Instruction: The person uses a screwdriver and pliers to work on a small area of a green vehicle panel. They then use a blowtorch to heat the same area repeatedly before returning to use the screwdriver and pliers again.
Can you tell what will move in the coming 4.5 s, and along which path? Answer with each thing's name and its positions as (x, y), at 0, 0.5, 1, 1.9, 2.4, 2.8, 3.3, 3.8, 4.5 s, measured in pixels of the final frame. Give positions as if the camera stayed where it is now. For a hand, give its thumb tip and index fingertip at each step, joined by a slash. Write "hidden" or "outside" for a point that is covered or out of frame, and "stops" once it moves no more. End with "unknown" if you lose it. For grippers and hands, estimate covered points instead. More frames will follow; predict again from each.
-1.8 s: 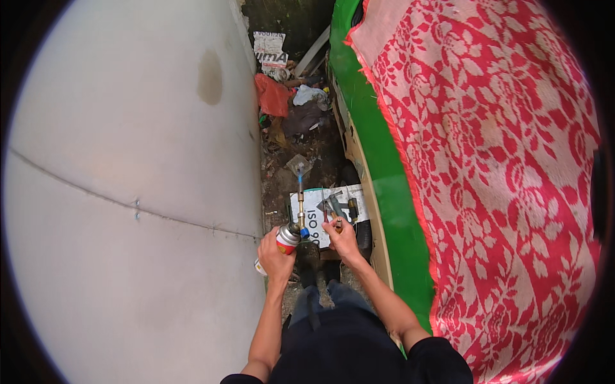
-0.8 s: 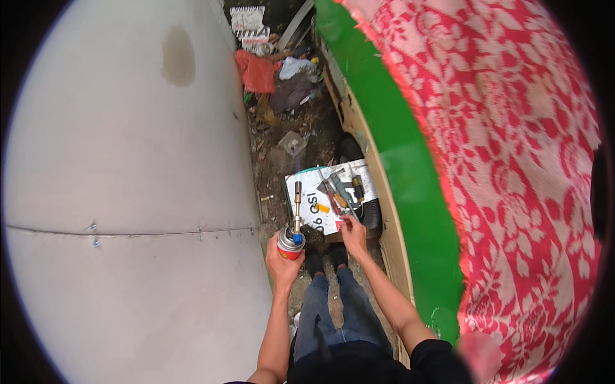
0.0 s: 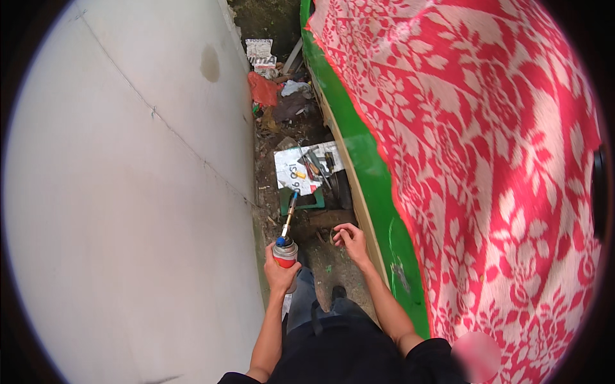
butane canister blowtorch: (285, 253) (303, 301) (314, 326) (343, 315) (343, 311) (341, 309) (341, 308) (343, 306) (338, 304)
left hand: (299, 261)/(279, 243) (313, 311)/(299, 293) (323, 331)/(314, 316) (350, 318)/(346, 305) (350, 313)/(347, 300) (348, 312)/(345, 298) (348, 312)/(345, 298) (351, 309)/(347, 295) (347, 308)/(342, 294)
right hand: (342, 229)/(336, 229) (372, 284)/(366, 283) (412, 310)/(405, 307) (424, 306)/(421, 300) stops

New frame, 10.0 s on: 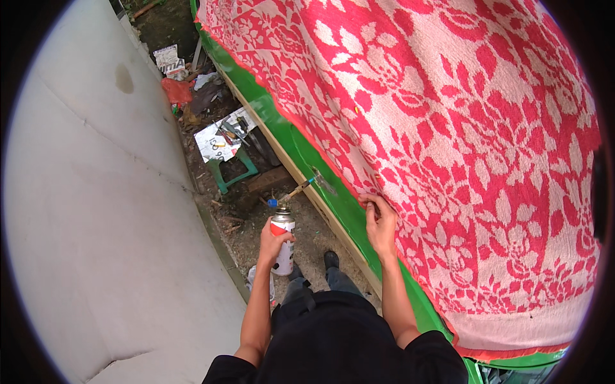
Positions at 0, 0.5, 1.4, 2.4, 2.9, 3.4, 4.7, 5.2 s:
butane canister blowtorch: (283, 235) (284, 228) (280, 222) (280, 221) (281, 225) (282, 230) (279, 220) (276, 218)
left hand: (292, 236)/(284, 224) (293, 231)/(286, 218) (288, 221)/(281, 210) (288, 222)/(282, 211) (289, 227)/(283, 215) (291, 231)/(284, 219) (286, 222)/(280, 211) (284, 219)/(278, 208)

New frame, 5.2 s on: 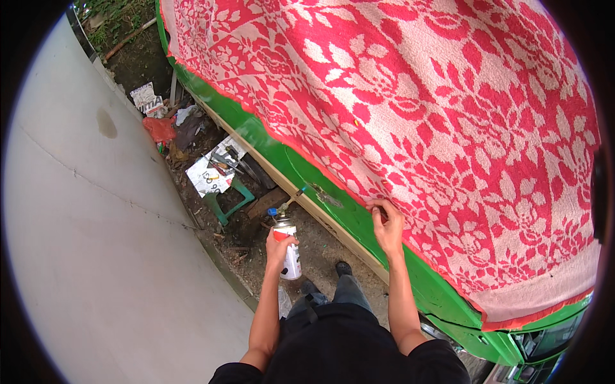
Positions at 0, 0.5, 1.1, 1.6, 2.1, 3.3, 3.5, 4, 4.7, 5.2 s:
butane canister blowtorch: (286, 241) (289, 243) (291, 244) (292, 247) (293, 253) (322, 295) (327, 291) (324, 276) stops
left hand: (294, 241)/(287, 231) (298, 244)/(291, 232) (300, 245)/(293, 233) (300, 248)/(294, 236) (301, 255)/(294, 242) (330, 292)/(319, 284) (335, 287)/(324, 281) (331, 273)/(321, 268) stops
right hand: (377, 209)/(371, 203) (377, 209)/(371, 204) (376, 208)/(370, 204) (377, 207)/(370, 204) (380, 210)/(373, 206) (399, 246)/(392, 246) (399, 244)/(392, 244) (397, 233)/(389, 231) stops

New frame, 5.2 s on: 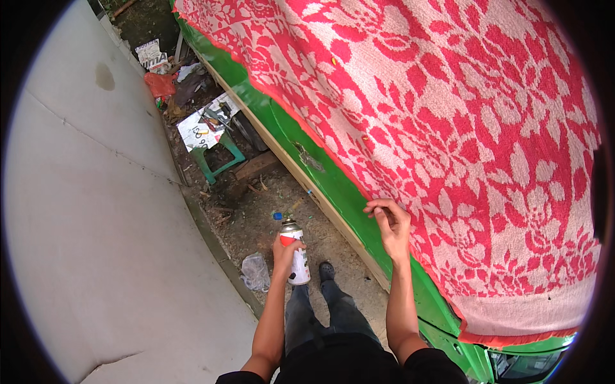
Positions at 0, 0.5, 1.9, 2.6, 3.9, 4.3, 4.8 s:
butane canister blowtorch: (294, 246) (296, 247) (304, 257) (306, 265) (312, 321) (332, 335) (361, 350)
left hand: (302, 245)/(293, 235) (304, 247)/(296, 238) (312, 257)/(303, 248) (315, 264)/(305, 254) (321, 321)/(312, 309) (340, 334)/(330, 325) (369, 349)/(359, 342)
right hand: (376, 209)/(370, 205) (377, 210)/(371, 205) (376, 210)/(368, 207) (377, 209)/(368, 207) (452, 292)/(443, 289) (463, 295)/(454, 293) unknown

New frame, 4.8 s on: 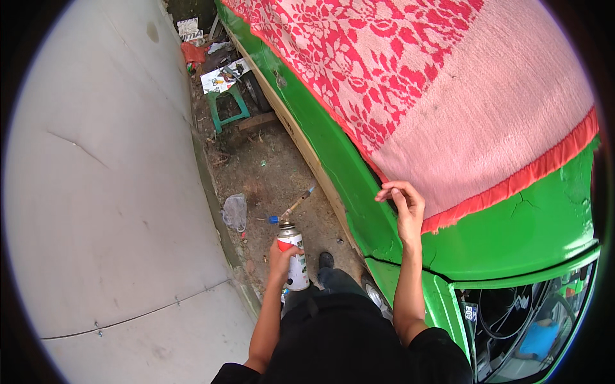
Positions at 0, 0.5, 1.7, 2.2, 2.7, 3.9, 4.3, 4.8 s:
butane canister blowtorch: (292, 251) (313, 265) (329, 257) (328, 259) (328, 257) (331, 262) stops
left hand: (300, 251)/(293, 240) (321, 267)/(315, 254) (337, 258)/(329, 247) (335, 260)/(327, 248) (335, 258)/(328, 246) (339, 262)/(331, 249) stops

